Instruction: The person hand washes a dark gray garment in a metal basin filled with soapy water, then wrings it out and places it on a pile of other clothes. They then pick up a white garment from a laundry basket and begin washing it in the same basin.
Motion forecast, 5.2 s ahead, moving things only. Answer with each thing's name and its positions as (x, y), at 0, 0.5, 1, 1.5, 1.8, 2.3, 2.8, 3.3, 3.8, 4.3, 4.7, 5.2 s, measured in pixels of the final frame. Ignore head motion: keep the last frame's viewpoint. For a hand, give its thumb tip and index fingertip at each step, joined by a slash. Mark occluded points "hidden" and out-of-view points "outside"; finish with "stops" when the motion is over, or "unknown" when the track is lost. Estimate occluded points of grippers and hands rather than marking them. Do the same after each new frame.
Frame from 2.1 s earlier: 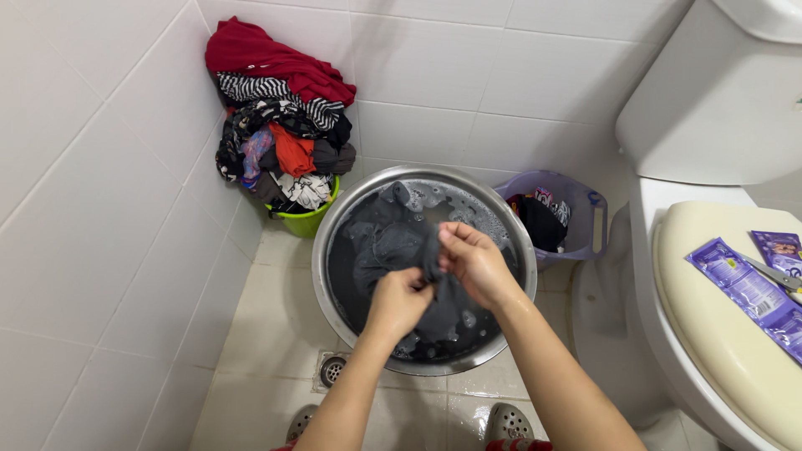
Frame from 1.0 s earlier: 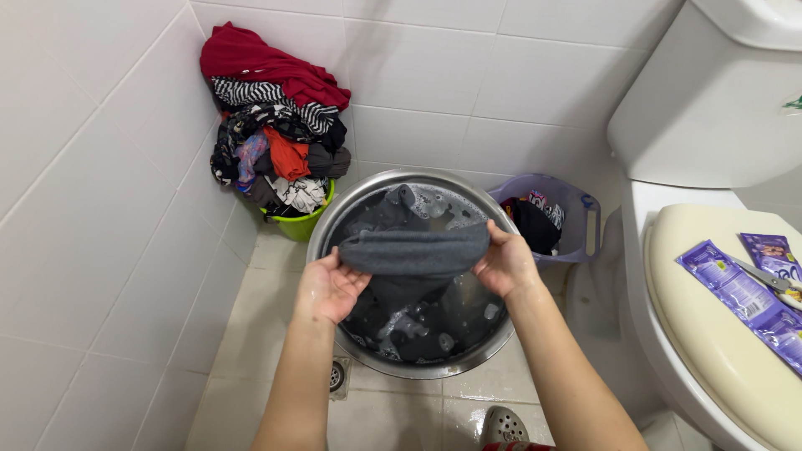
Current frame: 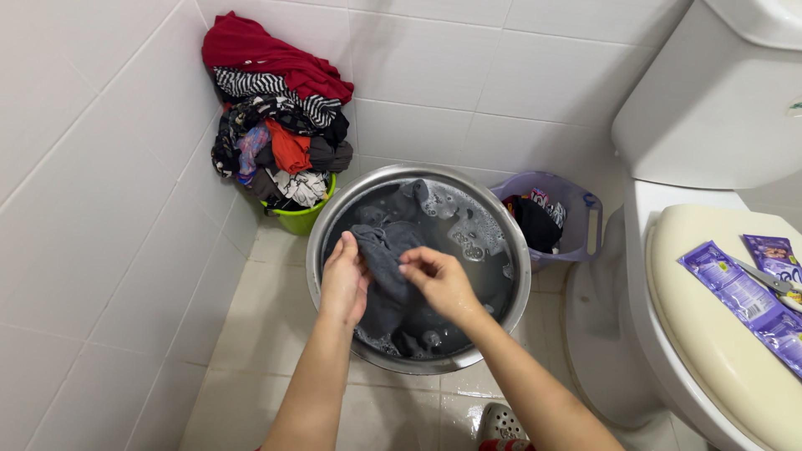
dark gray garment: (386, 269) (421, 262) (408, 250) (422, 253) (426, 250) (395, 252) (411, 262) (411, 274) (412, 271) (407, 264) (399, 247) (407, 267)
left hand: (346, 233)/(368, 228) (404, 259)/(386, 258) (427, 256)/(413, 263) (416, 285)/(405, 274) (401, 265)/(417, 252) (358, 248)/(368, 227) (369, 251)/(386, 234) (389, 269)/(390, 259) (411, 327)/(400, 282) (418, 338)/(404, 314) (397, 336)/(403, 309) (366, 281)/(367, 280)
right hand: (402, 271)/(401, 263) (484, 217)/(479, 214) (460, 225)/(458, 221) (480, 215)/(481, 210) (482, 221)/(476, 219) (437, 240)/(441, 236) (452, 226)/(444, 234) (483, 257)/(491, 257) (435, 323)/(440, 276) (449, 329)/(446, 303) (417, 260)/(422, 236) (375, 312)/(397, 263)

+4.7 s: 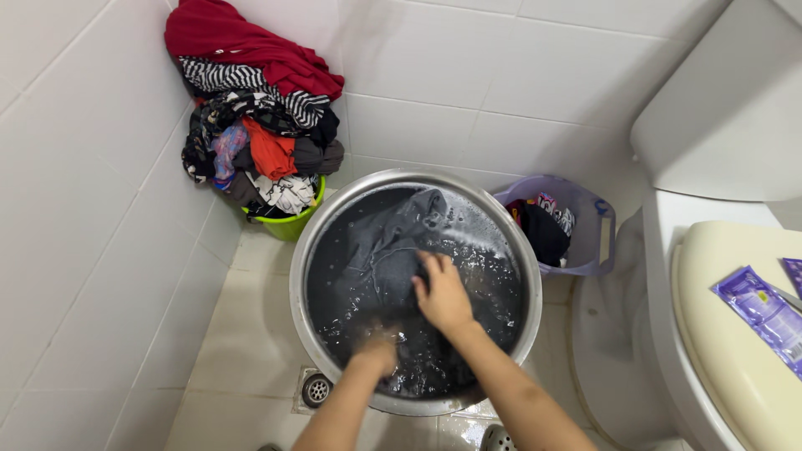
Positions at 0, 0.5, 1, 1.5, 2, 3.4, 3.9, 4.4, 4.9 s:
dark gray garment: (395, 263) (404, 285) (400, 290) (405, 283) (412, 289) (438, 309) (429, 303) (434, 311) (442, 316)
left hand: (393, 360)/(399, 329) (359, 300)/(359, 298) (348, 312)/(343, 293) (386, 301)/(361, 281) (383, 265)/(383, 260) (424, 307)/(426, 311) (424, 336)/(407, 312) (429, 327)/(413, 308) (418, 276)/(416, 274)
right hand: (416, 281)/(421, 253) (368, 340)/(393, 283) (423, 306)/(410, 305) (436, 291)/(437, 282) (436, 305)/(437, 301) (484, 288)/(476, 259) (448, 324)/(441, 293) (453, 293)/(454, 289) (463, 271)/(464, 250)

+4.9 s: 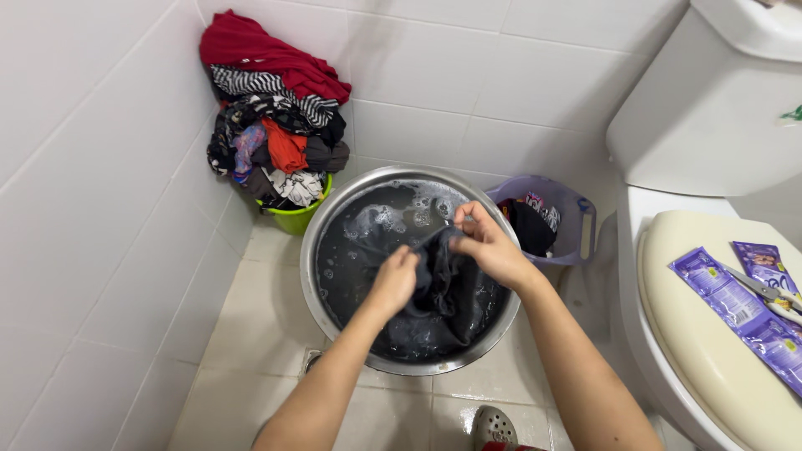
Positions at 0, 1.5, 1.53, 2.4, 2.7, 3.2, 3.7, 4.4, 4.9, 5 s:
dark gray garment: (436, 286) (423, 265) (422, 264) (412, 274) (412, 277) (407, 278) (423, 271) (423, 284) (411, 281) (410, 281)
left hand: (416, 253)/(414, 253) (351, 241)/(369, 241) (351, 242)/(368, 240) (383, 318)/(387, 274) (372, 316)/(383, 284) (357, 291)/(360, 290) (358, 263)/(354, 223) (370, 279)/(372, 230) (381, 308)/(381, 259) (380, 308)/(379, 267)
right hand: (454, 244)/(455, 226) (498, 218)/(502, 209) (498, 220)/(501, 210) (450, 304)/(428, 267) (443, 313)/(422, 287) (462, 304)/(450, 268) (502, 262)/(483, 213) (485, 281)/(471, 235) (443, 303)/(443, 255) (438, 305)/(442, 257)

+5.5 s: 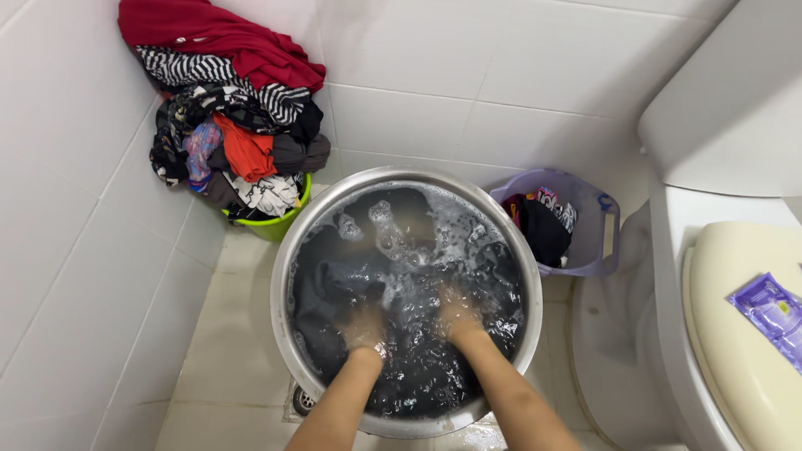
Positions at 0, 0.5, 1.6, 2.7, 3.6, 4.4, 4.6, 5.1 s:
dark gray garment: (407, 307) (411, 311) (589, 162) (439, 258) outside (717, 39) (652, 109) hidden
left hand: (377, 324)/(373, 301) (362, 345)/(368, 297) (205, 193)/outside (399, 176)/(403, 153) (446, 322)/(325, 214) (392, 199)/(344, 18) (268, 80)/outside unknown
right hand: (439, 321)/(439, 280) (479, 315)/(464, 280) outside (502, 259)/(514, 233) unknown

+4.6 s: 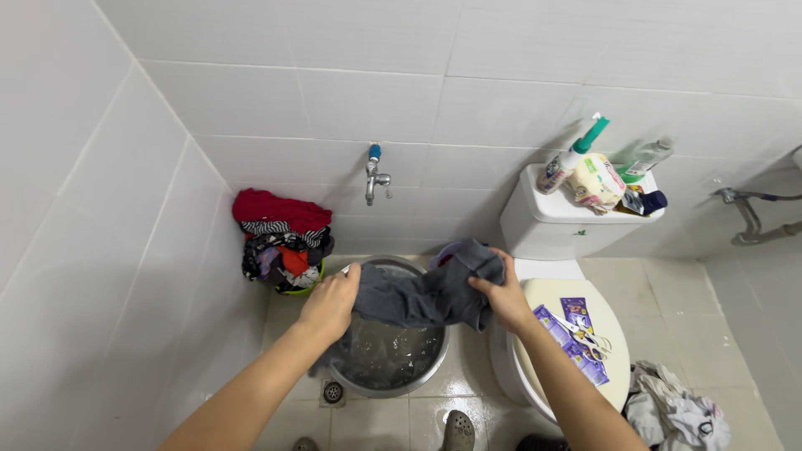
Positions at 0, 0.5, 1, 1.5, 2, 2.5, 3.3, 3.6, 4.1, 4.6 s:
dark gray garment: (420, 296) (396, 293) (382, 288) (378, 282) (377, 274) (392, 269) (380, 255) (385, 286) (380, 276) (399, 268)
left hand: (342, 303)/(353, 270) (386, 286)/(390, 256) (373, 297)/(367, 253) (361, 295)/(351, 271) (361, 273)/(362, 236) (405, 261)/(392, 220) (361, 285)/(338, 243) (385, 272)/(380, 247) (357, 274)/(396, 273) (374, 271)/(424, 275)
right hand: (473, 280)/(486, 251) (407, 322)/(417, 247) (389, 307)/(380, 274) (394, 299)/(378, 262) (396, 296)/(404, 235) (363, 307)/(417, 238) (356, 244)/(395, 199) (359, 233)/(390, 206) (430, 227)/(415, 187) (444, 184)/(396, 161)

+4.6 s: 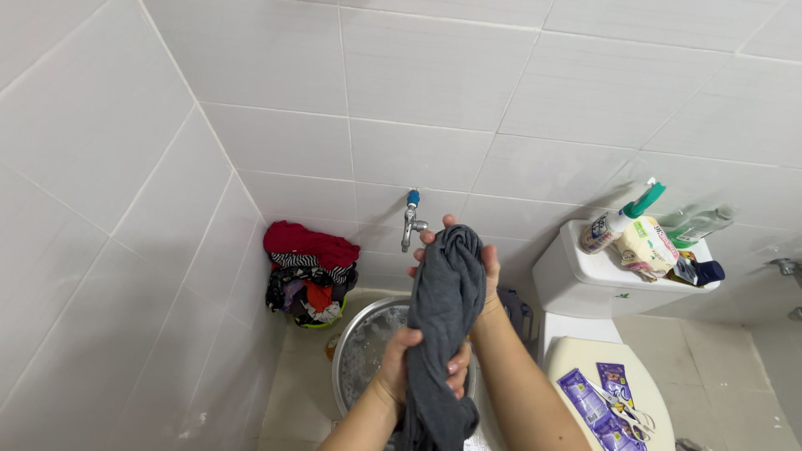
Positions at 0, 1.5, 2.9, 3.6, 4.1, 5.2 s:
dark gray garment: (441, 328) (439, 353) (434, 369) (428, 362) (417, 313) (410, 263)
left hand: (415, 330)/(465, 338) (454, 339)/(455, 334) (470, 342)/(460, 353) (476, 349)/(442, 356) (433, 299)/(434, 301) (444, 264)/(446, 264)
right hand: (494, 247)/(446, 218) (421, 286)/(436, 258) (419, 268)/(429, 273) (416, 292)/(429, 287) (439, 303)/(436, 264) (411, 303)/(425, 278)

